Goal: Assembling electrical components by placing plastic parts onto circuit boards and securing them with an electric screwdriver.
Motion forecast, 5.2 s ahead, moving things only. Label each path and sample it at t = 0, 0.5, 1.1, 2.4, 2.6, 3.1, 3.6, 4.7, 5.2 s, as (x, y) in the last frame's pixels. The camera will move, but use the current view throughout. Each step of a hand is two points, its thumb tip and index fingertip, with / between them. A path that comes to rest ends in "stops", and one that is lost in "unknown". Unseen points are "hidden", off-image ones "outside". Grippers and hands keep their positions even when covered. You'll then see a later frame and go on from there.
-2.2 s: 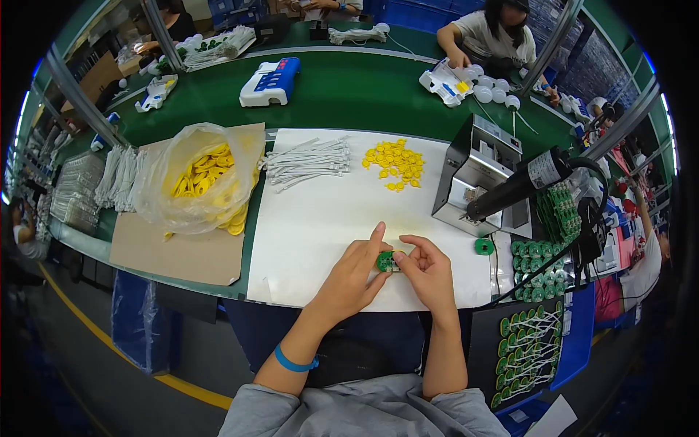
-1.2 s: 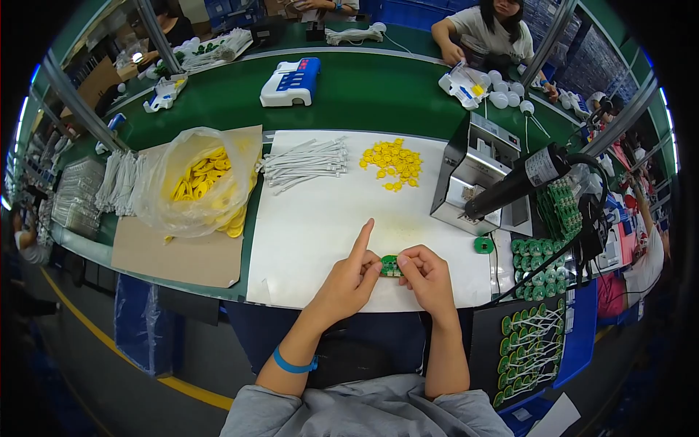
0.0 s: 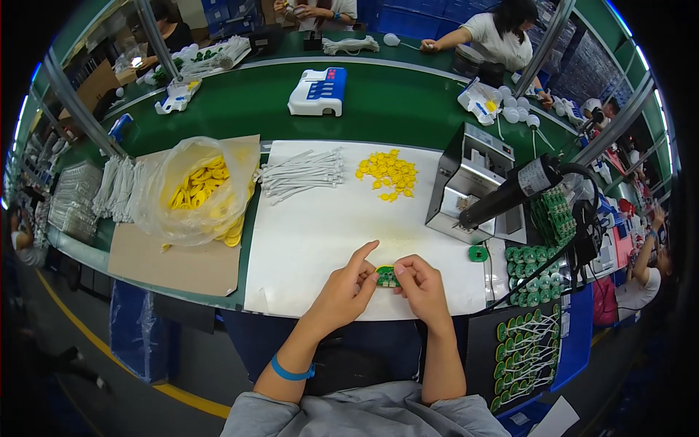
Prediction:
green circuit board with yellow backing: (387, 277) (399, 285) (377, 301) (444, 257) (443, 255) (439, 250) (434, 246) (418, 245) (410, 245)
black electric screwdriver: (510, 193) (510, 193) (510, 193) (530, 216) (536, 209) (521, 185) (510, 207) (475, 219) (469, 218)
left hand: (377, 279)/(376, 244) (389, 283)/(391, 252) (375, 315)/(379, 287) (444, 267)/(442, 255) (442, 263)/(440, 251) (439, 259)/(436, 248) (433, 255)/(432, 245) (418, 253)/(416, 242) (410, 254)/(409, 240)
right hand: (396, 268)/(392, 271) (405, 276)/(402, 277) (393, 288)/(388, 285) (570, 215)/(555, 172) (563, 208)/(550, 175) (523, 167)/(527, 165) (509, 189)/(511, 175) (459, 205)/(463, 197) (447, 206)/(452, 201)

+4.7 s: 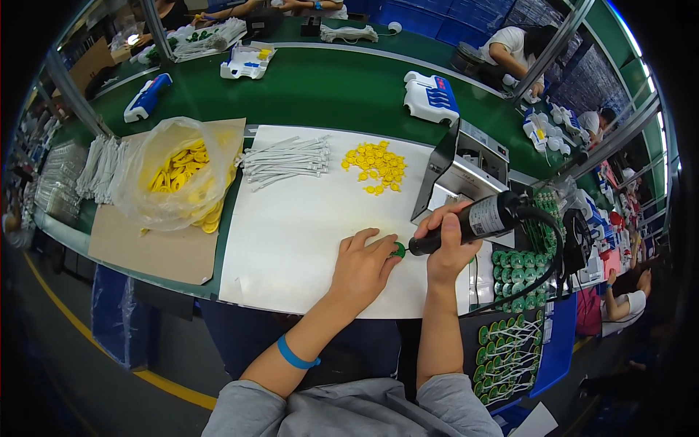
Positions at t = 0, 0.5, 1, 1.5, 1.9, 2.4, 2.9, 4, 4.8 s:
green circuit board with yellow backing: (398, 250) (388, 249) (408, 260) (409, 260) (399, 255) (392, 254) (387, 255) (370, 267) (280, 289)
black electric screwdriver: (464, 226) (454, 225) (536, 218) (528, 199) (479, 233) (449, 226) (434, 214) (474, 198) (474, 198)
left hand: (396, 259)/(396, 246) (387, 259)/(387, 244) (409, 276)/(408, 249) (406, 273)/(406, 234) (398, 266)/(396, 227) (392, 264)/(388, 225) (386, 263)/(381, 224) (364, 277)/(366, 263) (281, 296)/(280, 274)
right hand: (446, 214)/(452, 204) (431, 215)/(439, 208) (522, 193)/(528, 186) (515, 176)/(518, 172) (463, 215)/(471, 191) (425, 211)/(440, 186) (392, 209)/(405, 197) (437, 243)/(457, 234) (263, 184)/(274, 179)

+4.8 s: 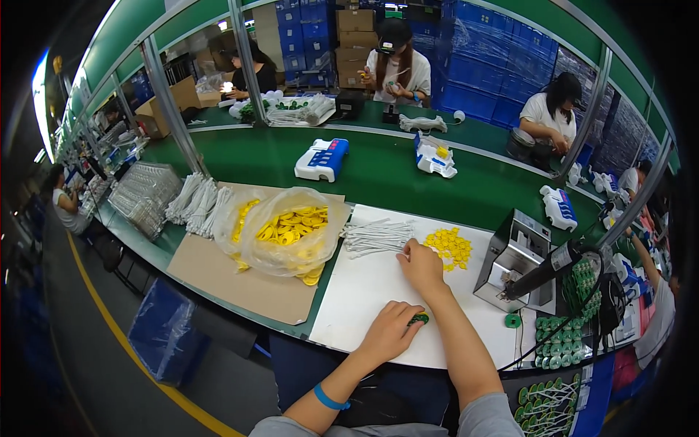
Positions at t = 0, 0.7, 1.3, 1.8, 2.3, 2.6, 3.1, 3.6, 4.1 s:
green circuit board with yellow backing: (419, 319) (419, 314) (407, 313) (380, 299) (386, 297) (395, 295) (396, 297) (389, 296) (382, 295)
short white cable: hidden hidden (390, 235) (414, 274) (395, 301) (402, 298) (404, 294) hidden hidden
left hand: (419, 324)/(421, 310) (420, 320)/(421, 305) (407, 319)/(410, 304) (387, 302)/(376, 292) (389, 306)/(390, 284) (389, 306)/(398, 286) (389, 306)/(398, 288) (383, 305)/(394, 287) (380, 306)/(384, 284)
right hand: (400, 256)/(406, 253) (403, 238)/(404, 235) (396, 238)/(393, 232) (418, 277)/(418, 258) (396, 307)/(399, 301) (403, 305)/(405, 301) (401, 304)/(407, 302) (395, 303)/(396, 304) (389, 298)/(393, 301)

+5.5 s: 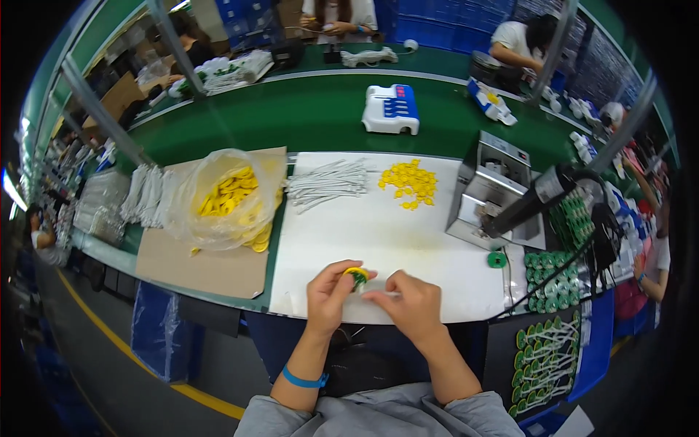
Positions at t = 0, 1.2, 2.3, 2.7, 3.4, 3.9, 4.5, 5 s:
green circuit board with yellow backing: (357, 277) (515, 342) (505, 342) stops
short white cable: (377, 293) (557, 351) (533, 335) stops
yellow oval plastic cover: hidden hidden hidden hidden hidden hidden (177, 182) (371, 267)
left hand: (350, 276)/(356, 260) (457, 309)/(464, 274) (418, 303)/(417, 298) (388, 330)/(399, 324) (198, 197)/(194, 185) (206, 200)/(203, 196) (188, 193)/(187, 191) (362, 277)/(363, 272)
right hand: (363, 297)/(391, 292) (529, 340)/(531, 337) (410, 341)/(404, 337) (366, 224)/(375, 207) (373, 273)/(382, 245) (384, 277)/(391, 249) (386, 271)/(392, 246) (399, 242)/(399, 230)

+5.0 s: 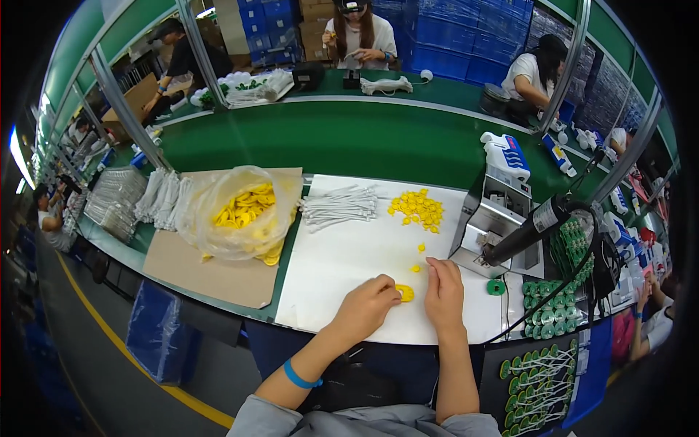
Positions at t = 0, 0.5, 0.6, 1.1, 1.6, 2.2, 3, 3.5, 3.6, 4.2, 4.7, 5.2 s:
yellow oval plastic cover: (403, 293) (384, 282) (382, 281) (362, 267) (372, 273) (363, 275) (357, 278) (355, 279) (354, 279) (362, 278) (376, 277) (369, 282)
small yellow plastic button: (416, 268) (403, 265) (402, 268) (399, 267) (402, 265) (393, 266) (362, 275) (359, 275) (358, 275) (368, 276) (376, 277) (369, 281)
green oval circuit board: (496, 287) (496, 287) (496, 287) (496, 287) (496, 287) (496, 287) (496, 287) (496, 287) (496, 287) (496, 287) (485, 291) (449, 292)
left hand: (395, 301)/(396, 297) (383, 294)/(380, 262) (380, 293)/(380, 260) (365, 278)/(355, 250) (366, 283)/(371, 252) (365, 288)/(360, 252) (359, 289)/(358, 253) (358, 289)/(357, 255) (357, 290)/(357, 255) (360, 288)/(363, 267) (371, 288)/(376, 269) (365, 293)/(369, 265)
right hand: (427, 272)/(428, 261) (398, 272)/(407, 265) (396, 272)/(406, 268) (392, 269)/(405, 269) (401, 264)/(408, 265) (394, 266)/(398, 259) (367, 282)/(368, 277) (364, 281)/(368, 277) (363, 279)/(367, 277) (375, 277)/(379, 273) (435, 291)/(447, 281) (416, 285)/(423, 279)

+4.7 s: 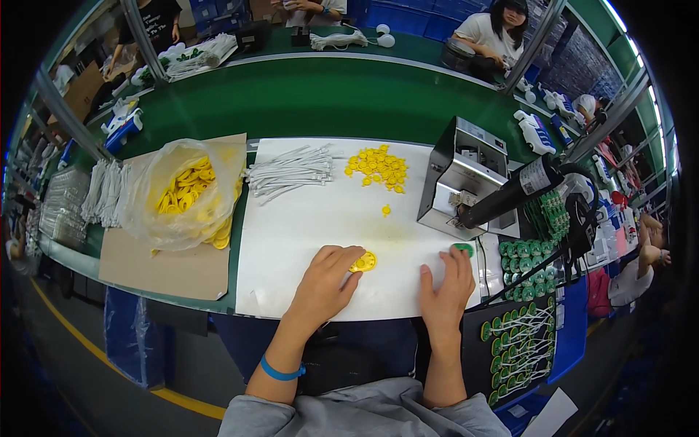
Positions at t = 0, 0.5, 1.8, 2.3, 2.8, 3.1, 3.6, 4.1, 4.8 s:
yellow oval plastic cover: (364, 261) (356, 268) (350, 265) (345, 264) (347, 265) (352, 265) (351, 265) (349, 266) (351, 258)
green oval circuit board: (462, 251) (423, 255) (365, 265) (362, 268) (361, 271) (363, 273) (364, 274) (363, 273) (361, 265)
left hand: (359, 275)/(363, 251) (352, 282)/(355, 248) (349, 279)/(333, 230) (338, 275)/(332, 235) (340, 273)/(339, 237) (345, 273)/(345, 237) (342, 273)/(344, 236) (343, 275)/(345, 238) (339, 267)/(337, 240)
right hand: (432, 268)/(446, 257) (411, 266)/(419, 258) (367, 260)/(365, 260) (358, 262)/(359, 263) (356, 263)/(355, 265) (359, 262)/(357, 267) (358, 261)/(354, 266) (357, 263)/(355, 266) (366, 258)/(358, 251)

